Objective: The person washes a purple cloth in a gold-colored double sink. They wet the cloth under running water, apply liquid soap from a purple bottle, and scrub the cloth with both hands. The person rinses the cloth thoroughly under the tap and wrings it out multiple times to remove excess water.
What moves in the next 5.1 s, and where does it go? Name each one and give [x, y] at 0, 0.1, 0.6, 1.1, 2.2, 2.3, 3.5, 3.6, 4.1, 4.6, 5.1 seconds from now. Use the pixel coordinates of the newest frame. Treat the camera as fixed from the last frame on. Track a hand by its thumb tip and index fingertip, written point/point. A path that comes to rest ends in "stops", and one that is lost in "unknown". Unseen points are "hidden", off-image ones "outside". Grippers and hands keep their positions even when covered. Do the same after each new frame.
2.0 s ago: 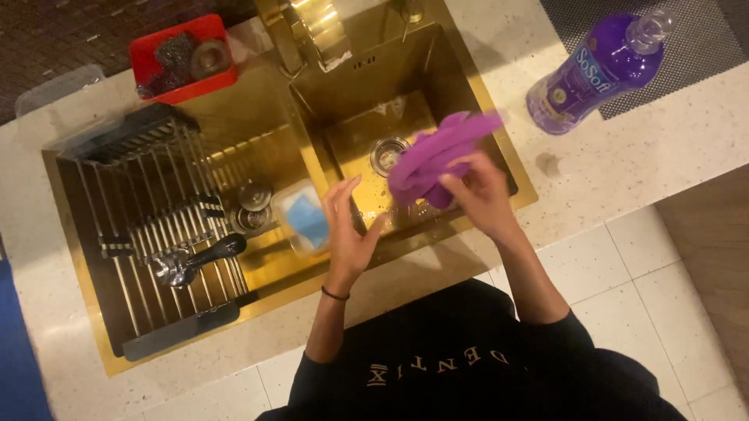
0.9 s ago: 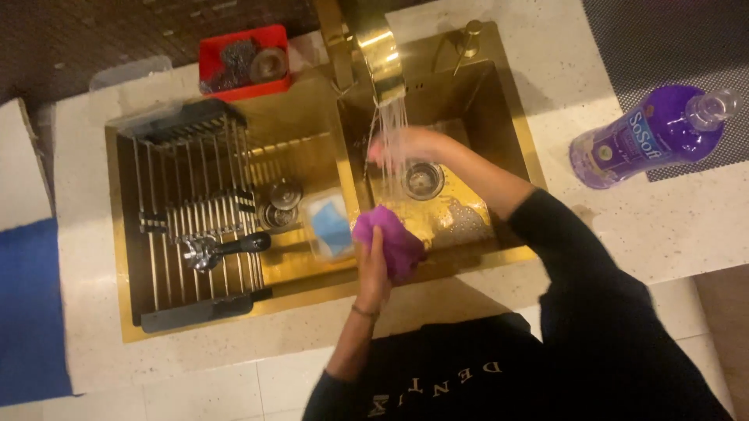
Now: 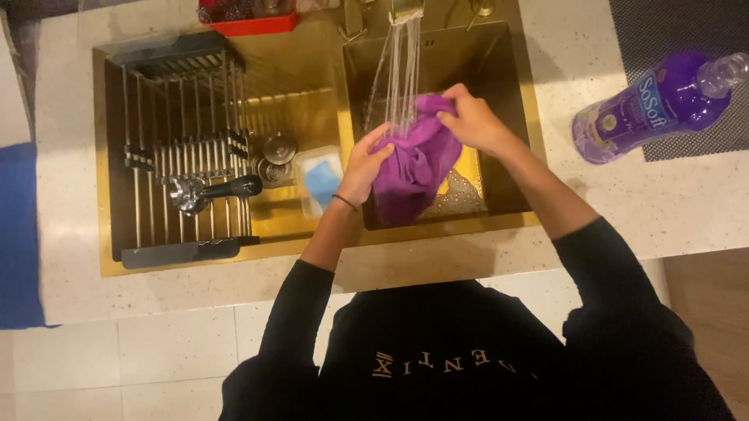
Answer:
purple cloth: [415, 161] [424, 159] [444, 138] [384, 155] [394, 141] [387, 138] [410, 137] [399, 146] [384, 146] [455, 129] [428, 137]
left hand: [394, 143]/[388, 122] [400, 135]/[394, 116] [399, 143]/[404, 144] [387, 143]/[378, 142] [376, 125]/[371, 109] [360, 110]/[355, 102] [388, 124]/[388, 125] [386, 104]/[389, 100] [367, 139]/[392, 150] [396, 134]/[394, 137] [400, 138]/[423, 139]
right hand: [436, 119]/[437, 104] [440, 125]/[441, 116] [449, 105]/[451, 81] [372, 132]/[381, 130] [417, 123]/[408, 112] [411, 117]/[404, 111] [428, 107]/[432, 96] [413, 120]/[421, 95] [383, 146]/[380, 130] [478, 116]/[461, 113] [444, 137]/[421, 128]

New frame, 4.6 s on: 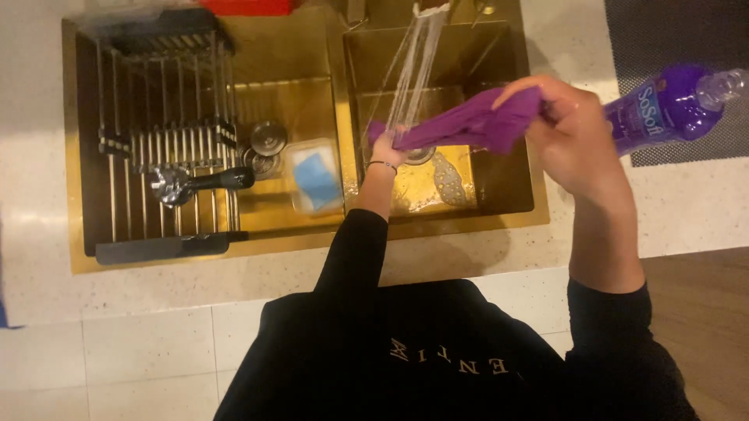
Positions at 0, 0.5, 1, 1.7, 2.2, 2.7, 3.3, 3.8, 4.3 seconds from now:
purple cloth: [466, 124] [439, 131] [380, 147] [411, 125] [431, 157] [456, 170] [472, 138] [485, 124] [485, 125]
purple SoSoft soap bottle: [655, 110] [655, 110] [655, 110] [655, 110] [655, 110] [655, 110] [601, 131] [638, 122] [667, 120]
left hand: [397, 126]/[396, 130] [403, 131]/[425, 134] [423, 134]/[412, 131] [393, 103]/[412, 111] [417, 128]/[430, 156] [463, 156]/[460, 158] [454, 114]/[483, 120] [460, 100]/[439, 116] [459, 99]/[465, 101]
right hand: [509, 111]/[494, 107] [468, 132]/[447, 122] [422, 47]/[425, 40] [409, 154]/[396, 116] [440, 166]/[428, 143] [600, 139]/[688, 144] [565, 124]/[608, 105] [595, 113]/[615, 103] [618, 102]/[637, 99]

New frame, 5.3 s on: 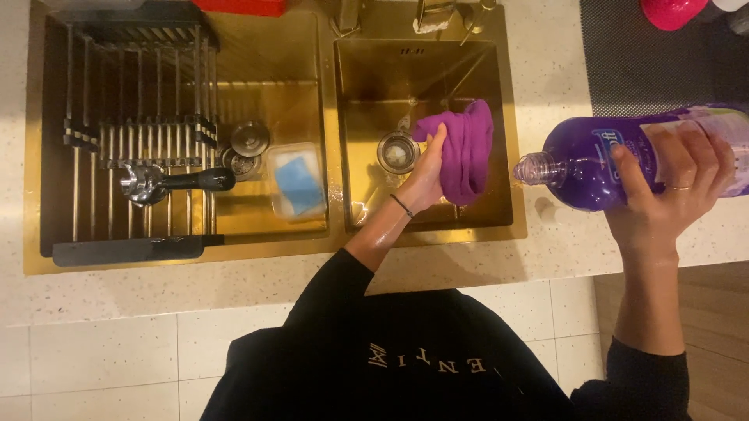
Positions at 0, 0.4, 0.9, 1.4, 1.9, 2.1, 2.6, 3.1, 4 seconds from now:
purple cloth: [463, 152] [469, 162] [490, 172] [499, 144] [459, 165] [438, 177] [419, 177] [420, 171] [425, 159]
purple SoSoft soap bottle: [644, 159] [642, 152] [632, 119] [624, 146] [622, 152] stops
left hand: [442, 125]/[455, 127] [449, 134]/[447, 139] [471, 142]/[498, 151] [473, 116]/[510, 132] [446, 124]/[472, 137] [426, 154]/[450, 169] [390, 155]/[400, 173] [409, 152]/[423, 167] [410, 139]/[422, 153]
right hand: [607, 145]/[621, 143] [607, 127]/[630, 134] [609, 97]/[643, 92] [592, 147]/[670, 134] [492, 125]/[452, 131] [446, 122]/[434, 115] [450, 142]/[438, 146] [406, 141]/[413, 145] [427, 140]/[434, 134]

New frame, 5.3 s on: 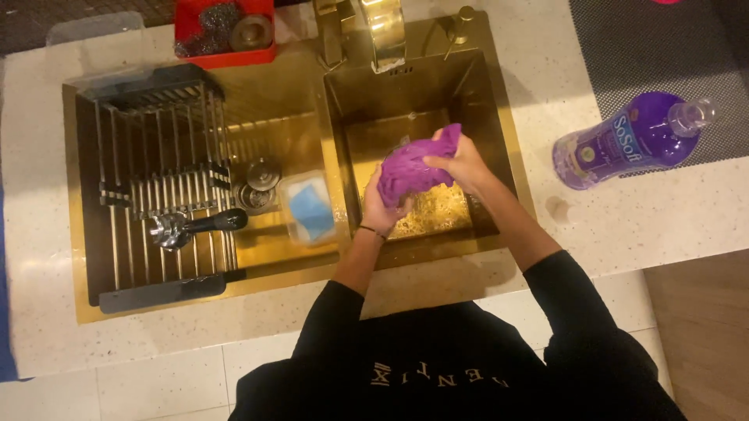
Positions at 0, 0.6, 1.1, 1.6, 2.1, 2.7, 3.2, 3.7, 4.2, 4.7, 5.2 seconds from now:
purple cloth: [415, 166] [402, 181] [422, 187] [434, 178] [396, 174] [411, 189] [423, 188] [418, 176] [410, 172] [408, 173] [417, 171]
left hand: [382, 157]/[398, 167] [424, 157]/[425, 166] [407, 162]/[408, 172] [403, 168]/[427, 183] [401, 165]/[413, 175] [402, 175]/[409, 179] [405, 167]/[417, 172] [392, 166]/[404, 166] [412, 169]/[428, 175] [418, 179]/[412, 176] [399, 160]/[424, 163]
right hand: [422, 161]/[433, 147] [396, 183]/[406, 182] [428, 170]/[429, 142] [387, 221]/[407, 226] [404, 191]/[397, 178] [394, 173]/[393, 167] [420, 154]/[430, 154] [422, 142]/[439, 143] [393, 208]/[401, 204] [398, 208]/[392, 192] [414, 147]/[430, 147]

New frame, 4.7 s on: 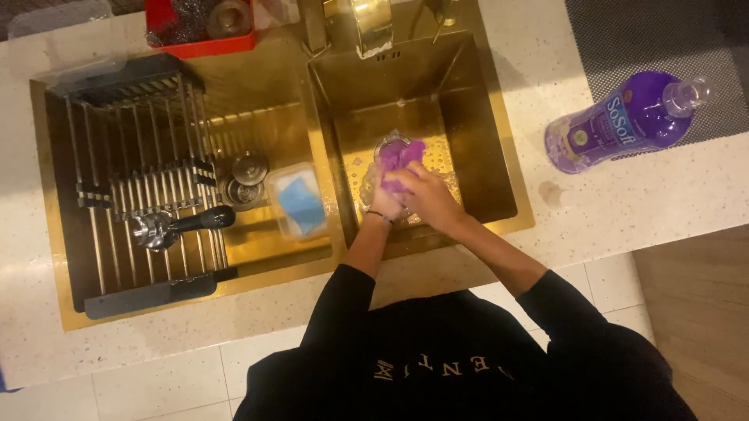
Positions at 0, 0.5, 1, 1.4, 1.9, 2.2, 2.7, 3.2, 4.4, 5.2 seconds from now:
purple cloth: [400, 163] [410, 160] [405, 158] [389, 186] [417, 180] [418, 166] [404, 161] [372, 185] [402, 176] [407, 183]
left hand: [410, 168]/[404, 165] [391, 149]/[416, 151] [388, 163]/[406, 169] [380, 152]/[389, 151] [392, 161]/[407, 159] [375, 163]/[386, 158] [378, 136]/[393, 127] [425, 163]/[438, 170] [384, 151]/[412, 159] [383, 154]/[408, 162]
right hand: [392, 198]/[385, 183] [406, 135]/[422, 135] [388, 172]/[390, 171] [378, 202]/[375, 187] [400, 146]/[406, 136] [446, 174]/[435, 148] [420, 172]/[423, 140] [393, 155]/[387, 147] [402, 188]/[394, 166] [410, 212]/[397, 184]

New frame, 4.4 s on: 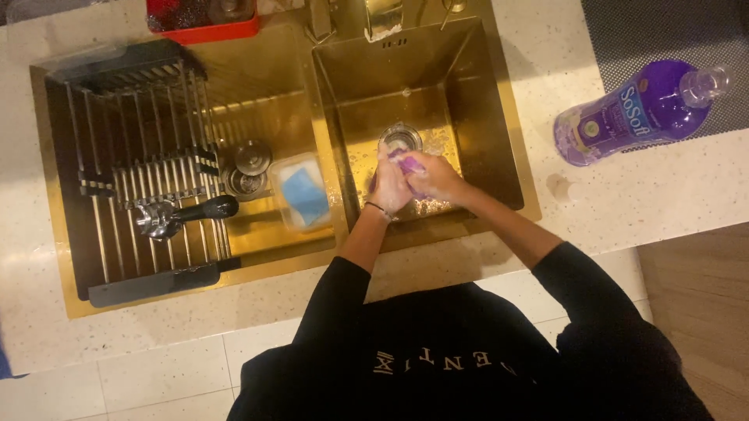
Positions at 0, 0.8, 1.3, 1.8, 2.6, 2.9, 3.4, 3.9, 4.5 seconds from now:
purple cloth: [405, 168] [409, 175] [416, 161] [396, 160] [385, 191] [388, 192] [389, 183] [384, 160] [406, 160]
left hand: [387, 143]/[415, 151] [386, 146]/[411, 153] [412, 142]/[427, 152] [384, 139]/[395, 149] [388, 190]/[376, 180] [390, 182]/[385, 176] [398, 139]/[392, 135] [369, 123]/[385, 125] [375, 140]/[373, 141]
right hand: [405, 180]/[397, 158] [412, 204]/[399, 176] [418, 160]/[428, 157] [388, 122]/[404, 121] [355, 117]/[358, 118] [339, 133]/[339, 142] [370, 146]/[357, 141] [365, 159]/[369, 131] [402, 131]/[412, 129]

